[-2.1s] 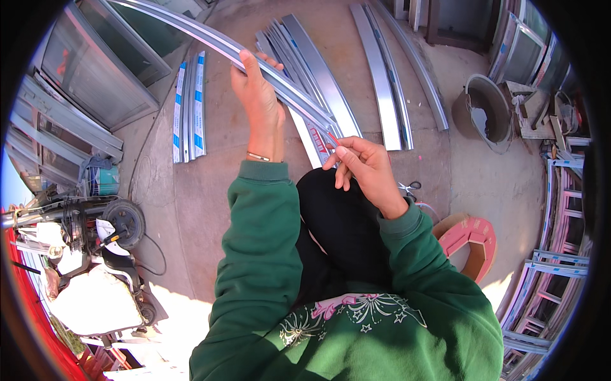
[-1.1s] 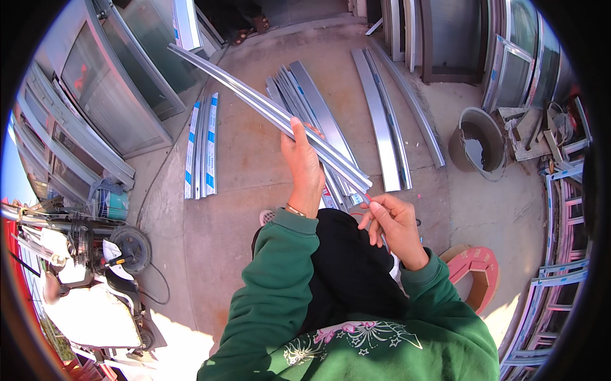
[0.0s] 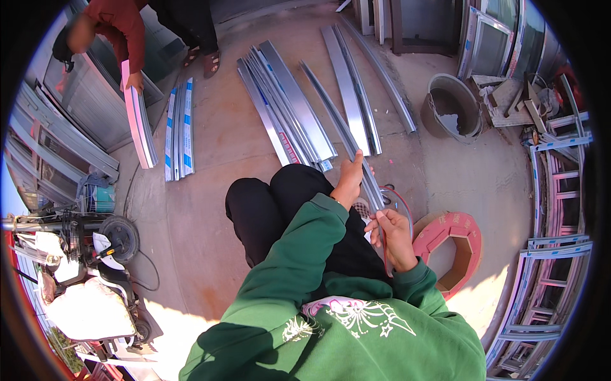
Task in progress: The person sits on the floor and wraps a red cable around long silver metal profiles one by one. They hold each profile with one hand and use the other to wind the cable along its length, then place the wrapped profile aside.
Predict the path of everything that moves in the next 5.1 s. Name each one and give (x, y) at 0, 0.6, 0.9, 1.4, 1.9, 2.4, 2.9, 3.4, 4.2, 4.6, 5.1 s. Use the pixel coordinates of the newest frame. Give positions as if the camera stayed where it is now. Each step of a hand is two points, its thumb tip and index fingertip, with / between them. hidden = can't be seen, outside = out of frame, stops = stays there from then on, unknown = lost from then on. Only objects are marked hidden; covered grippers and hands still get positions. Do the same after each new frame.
narrow grooved silver profile: (347, 136) (348, 139) (350, 138) (351, 137) (350, 137) (350, 137) (350, 136) (349, 134) (318, 79) (269, 78) (253, 85)
red and grey sealing strip: (382, 233) (379, 229) (380, 232) (381, 236) (381, 237) (381, 236) (382, 241) (384, 241) (377, 231) (362, 183) (370, 157)
left hand: (360, 149)/(363, 159) (358, 147)/(363, 159) (360, 146)/(365, 158) (361, 146)/(365, 158) (361, 146)/(366, 159) (362, 147)/(366, 159) (363, 148)/(365, 161) (363, 150)/(366, 163) (345, 111)/(344, 102) (309, 99)/(299, 91) (285, 93)/(278, 90)
right hand: (381, 214)/(374, 218) (379, 228)/(374, 231) (384, 214)/(375, 219) (383, 211)/(376, 217) (384, 212)/(376, 216) (383, 215)/(379, 219) (385, 218)/(379, 224) (386, 219)/(377, 221) (408, 194)/(404, 199) (388, 198)/(389, 194) (388, 196)/(389, 194)

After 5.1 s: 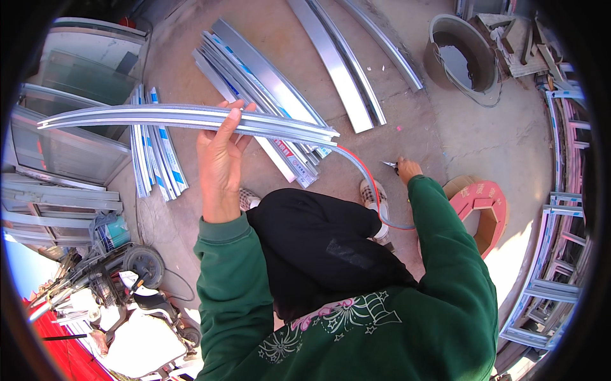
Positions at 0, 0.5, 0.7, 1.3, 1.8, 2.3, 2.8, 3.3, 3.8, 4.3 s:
narrow grooved silver profile: (189, 116) (173, 123) (177, 123) (195, 112) (298, 107) (340, 142) (336, 142) (337, 142) (345, 141) (344, 142)
black-handled scissors: (394, 166) (372, 169) (341, 153) (381, 147) (398, 155) (409, 161) stops
red and grey sealing strip: (372, 181) (377, 158) (387, 172) (420, 221) (438, 252) stops
left hand: (234, 111)/(227, 103) (231, 112)/(217, 111) (232, 115)/(219, 113) (245, 116)/(237, 112) (327, 151)/(329, 143) (346, 160)/(354, 163) (328, 159)/(348, 165) (330, 154)/(346, 164) (344, 161)/(343, 174) (339, 160)/(338, 173)
right hand: (401, 164)/(402, 162) (371, 181)/(365, 180) (337, 162)/(329, 172) (373, 159)/(367, 166) (395, 180)/(391, 192) (365, 204)/(367, 213) (362, 212)/(360, 216) (362, 208)/(362, 216) (366, 203)/(363, 218) (362, 205)/(359, 216)

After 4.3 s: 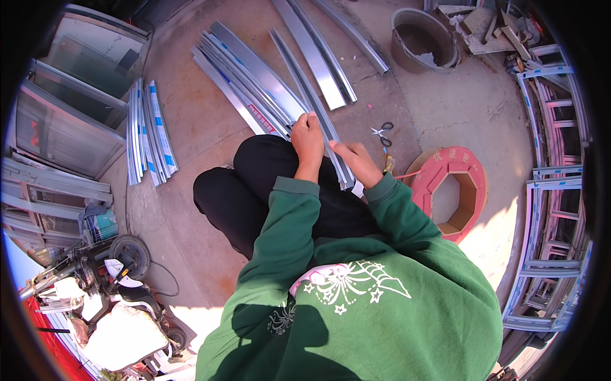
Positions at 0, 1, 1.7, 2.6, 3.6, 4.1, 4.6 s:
narrow grooved silver profile: (318, 109) (311, 38) (319, 47) stops
wide flat silver profile: (353, 30) (353, 30) (338, 19) (289, 58) (249, 68) (247, 63) (232, 71)
red and grey sealing strip: (407, 175) (407, 175) (407, 175) (407, 175) (489, 134) (559, 262) (485, 149)
left hand: (312, 113)/(312, 127) (295, 96)/(291, 97) (264, 109)/(264, 104) (267, 37)/(269, 46) (199, 52)/(203, 53) (198, 50)/(200, 53) (190, 60)/(189, 62)
right hand: (332, 143)/(331, 159) (335, 98)/(349, 98) (376, 73)/(383, 67) (372, 126)/(370, 108) (487, 134)/(474, 141) (555, 264)/(555, 266) (479, 149)/(479, 160)

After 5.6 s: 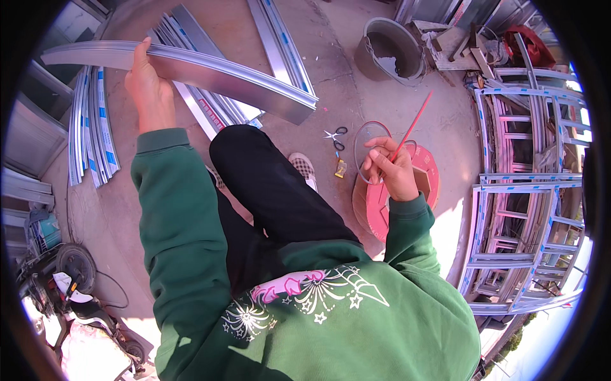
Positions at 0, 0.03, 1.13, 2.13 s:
wide flat silver profile: (191, 69) (191, 68) (192, 73) (186, 85)
red and grey sealing strip: (394, 155) (394, 158) (329, 138) (329, 159)
right hand: (386, 146)/(371, 147) (383, 148)/(365, 151) (341, 142)/(332, 146) (334, 169)/(330, 153)

